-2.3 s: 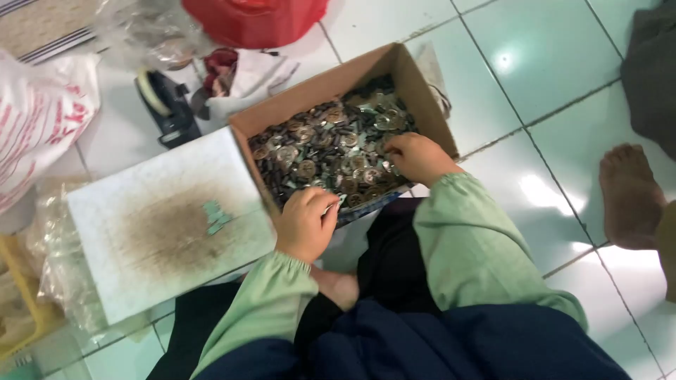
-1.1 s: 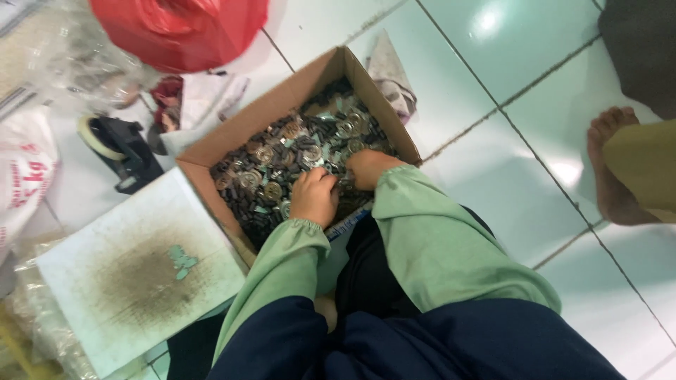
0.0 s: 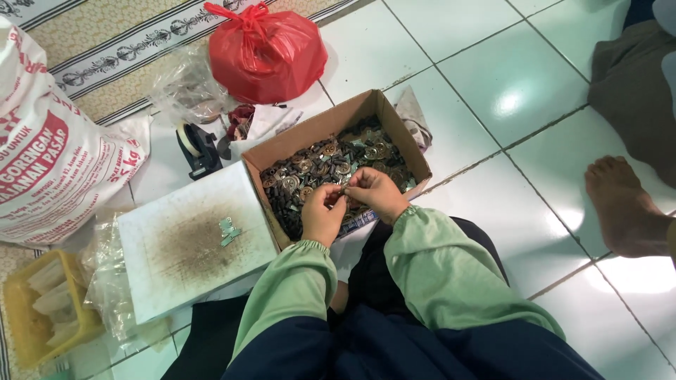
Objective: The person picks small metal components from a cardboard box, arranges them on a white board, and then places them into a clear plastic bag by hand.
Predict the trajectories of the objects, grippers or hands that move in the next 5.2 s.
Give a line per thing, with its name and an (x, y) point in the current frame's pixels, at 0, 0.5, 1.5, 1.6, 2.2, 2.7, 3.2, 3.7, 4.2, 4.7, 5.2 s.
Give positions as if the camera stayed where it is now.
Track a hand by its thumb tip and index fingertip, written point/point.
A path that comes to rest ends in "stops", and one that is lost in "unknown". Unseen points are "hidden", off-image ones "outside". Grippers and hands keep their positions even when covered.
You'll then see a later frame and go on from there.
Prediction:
small flat metal plate: (341, 190) (294, 252) (229, 236) (228, 236) hidden hidden hidden hidden hidden hidden hidden
small flat metal plate: (348, 186) (318, 231) (229, 224) (226, 223) hidden hidden hidden hidden hidden hidden hidden
left hand: (346, 199)/(340, 189) (295, 254)/(293, 248) (226, 243)/(231, 239) (223, 241)/(229, 240) (276, 255)/(273, 251) (344, 244)/(339, 221) (348, 245)/(342, 249) (328, 232)/(327, 230) (325, 232)/(324, 228) (331, 230)/(326, 222) (325, 219)/(327, 213)
right hand: (343, 191)/(349, 185) (321, 231)/(321, 226) (231, 221)/(227, 217) (228, 220)/(223, 216) (277, 244)/(270, 242) (365, 213)/(362, 210) (359, 199)/(362, 200) (343, 215)/(341, 201) (345, 211)/(338, 203) (343, 208)/(335, 206) (339, 206)/(337, 206)

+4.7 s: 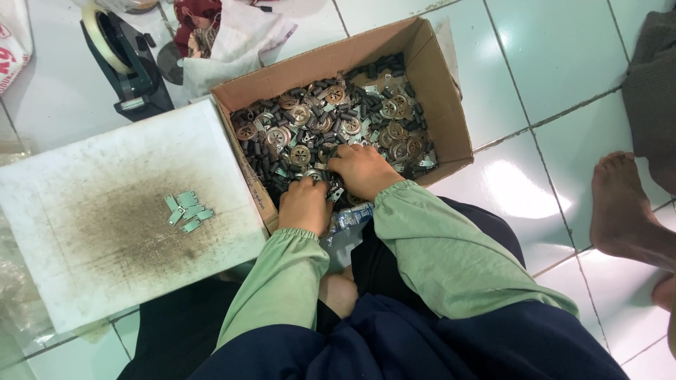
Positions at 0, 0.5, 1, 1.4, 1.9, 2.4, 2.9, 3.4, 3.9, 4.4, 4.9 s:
small flat metal plate: hidden (331, 183) (331, 199) (312, 242) (266, 260) (183, 217) (170, 214) (164, 214) (164, 214) hidden hidden
small flat metal plate: hidden (325, 169) (337, 195) (337, 201) (273, 263) (194, 202) (180, 213) hidden hidden hidden hidden
left hand: (331, 203)/(323, 190) (326, 191)/(327, 182) (331, 205)/(327, 198) (307, 245)/(304, 235) (266, 263)/(265, 256) (177, 225)/(175, 218) (165, 215)/(163, 209) (205, 233)/(201, 220) (346, 244)/(343, 224) (366, 243)/(354, 239) (357, 177)/(356, 175)
right hand: (345, 173)/(334, 169) (345, 175)/(341, 173) (343, 197)/(335, 189) (340, 208)/(337, 189) (272, 274)/(266, 254) (202, 199)/(192, 196) (182, 206)/(175, 204) (238, 232)/(232, 229) (371, 217)/(368, 198) (378, 178)/(373, 169) (381, 154)/(374, 140)

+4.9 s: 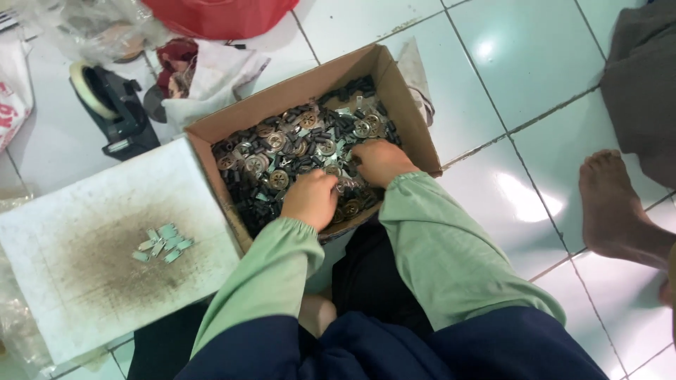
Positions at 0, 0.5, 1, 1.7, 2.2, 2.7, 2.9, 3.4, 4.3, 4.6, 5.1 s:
small flat metal plate: hidden hidden hidden hidden (161, 295) (137, 271) (137, 267) (140, 262) (150, 255) (149, 262) (149, 262)
small flat metal plate: hidden hidden hidden hidden (262, 252) (173, 247) (169, 241) (171, 234) hidden hidden hidden
left hand: (335, 190)/(335, 189) (337, 163)/(336, 156) (347, 163)/(345, 157) (314, 218)/(308, 215) (185, 276)/(181, 272) (167, 262)/(170, 249) (170, 258)/(174, 243) (168, 254)/(169, 243) (180, 245)/(178, 237) (179, 248)/(177, 243) (269, 277)/(268, 269)
right hand: (359, 166)/(353, 153) (355, 161)/(352, 165) (370, 148)/(371, 147) (346, 180)/(348, 173) (271, 249)/(264, 247) (178, 247)/(176, 245) (175, 244)/(173, 241) (182, 232)/(170, 232) (189, 233)/(181, 236) (188, 237)/(178, 240) (334, 233)/(327, 223)

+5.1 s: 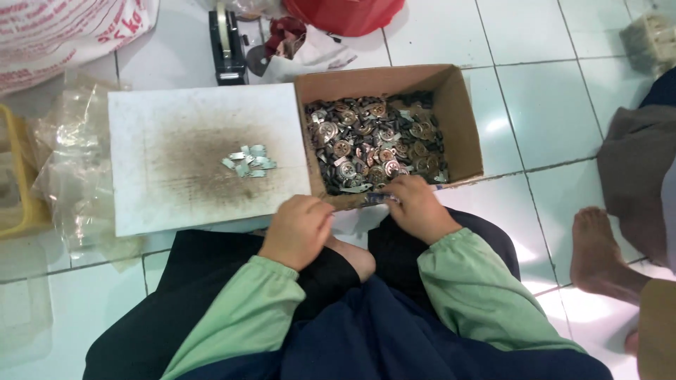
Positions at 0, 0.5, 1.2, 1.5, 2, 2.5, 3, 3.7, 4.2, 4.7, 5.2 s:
left hand: (331, 216)/(332, 210) (388, 220)/(379, 217) (372, 217)/(373, 216) (375, 220)/(376, 221) (373, 220)/(377, 220) (376, 214)/(373, 218) (372, 195)/(372, 186) (372, 196)/(377, 194) stops
right hand: (387, 200)/(383, 190) (408, 207)/(402, 209) (430, 165)/(426, 159) (415, 175)/(412, 169) (419, 161)/(411, 155) (414, 179)/(410, 174) (378, 194)/(378, 192) (421, 174)/(416, 171) (420, 179)/(414, 174) (417, 179)/(413, 176) (413, 179)/(415, 177)

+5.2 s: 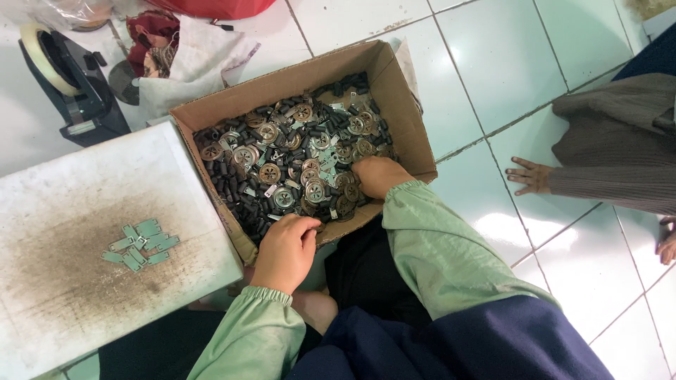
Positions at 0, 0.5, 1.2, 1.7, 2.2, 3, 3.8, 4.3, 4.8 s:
small flat metal plate: (320, 225) (319, 224) (302, 234) (160, 275) (164, 252) hidden hidden hidden hidden
small flat metal plate: hidden hidden (306, 222) (193, 260) (171, 248) hidden hidden hidden hidden
left hand: (312, 230)/(317, 224) (308, 230)/(318, 221) (295, 241)/(304, 233) (154, 283)/(155, 274) (163, 264)/(163, 258) (259, 279)/(259, 275) (317, 198)/(316, 185) (311, 207)/(305, 192) (316, 204)/(308, 190)
right hand: (362, 184)/(364, 180) (351, 178)/(347, 171) (308, 225)/(301, 215) (198, 263)/(193, 260) (182, 249)/(167, 240) (312, 234)/(304, 227) (339, 175)/(329, 171) (327, 180)/(334, 174) (329, 182)/(333, 176)

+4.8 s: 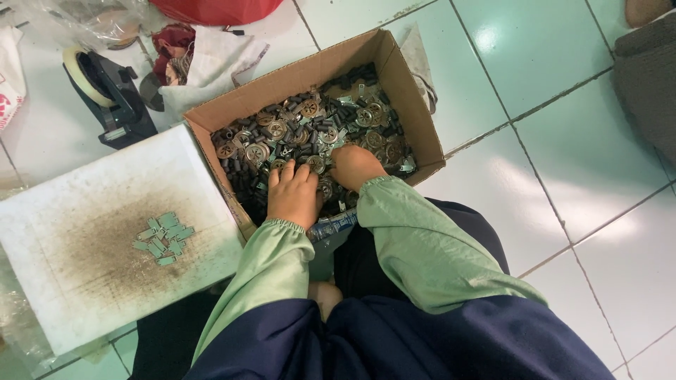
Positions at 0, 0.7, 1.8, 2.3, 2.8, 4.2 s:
small flat metal plate: hidden (300, 199) (139, 244) (164, 235) (159, 237) hidden
small flat metal plate: hidden (306, 196) (178, 224) (162, 238) (154, 240) hidden
left hand: (321, 193)/(313, 179) (293, 201)/(297, 194) (142, 248)/(132, 244) (157, 240)/(157, 236) (156, 247)/(154, 238) (319, 185)/(322, 181)
right hand: (334, 170)/(339, 164) (307, 206)/(306, 202) (188, 221)/(179, 217) (170, 236)/(164, 232) (163, 243)/(157, 238) (345, 163)/(339, 164)

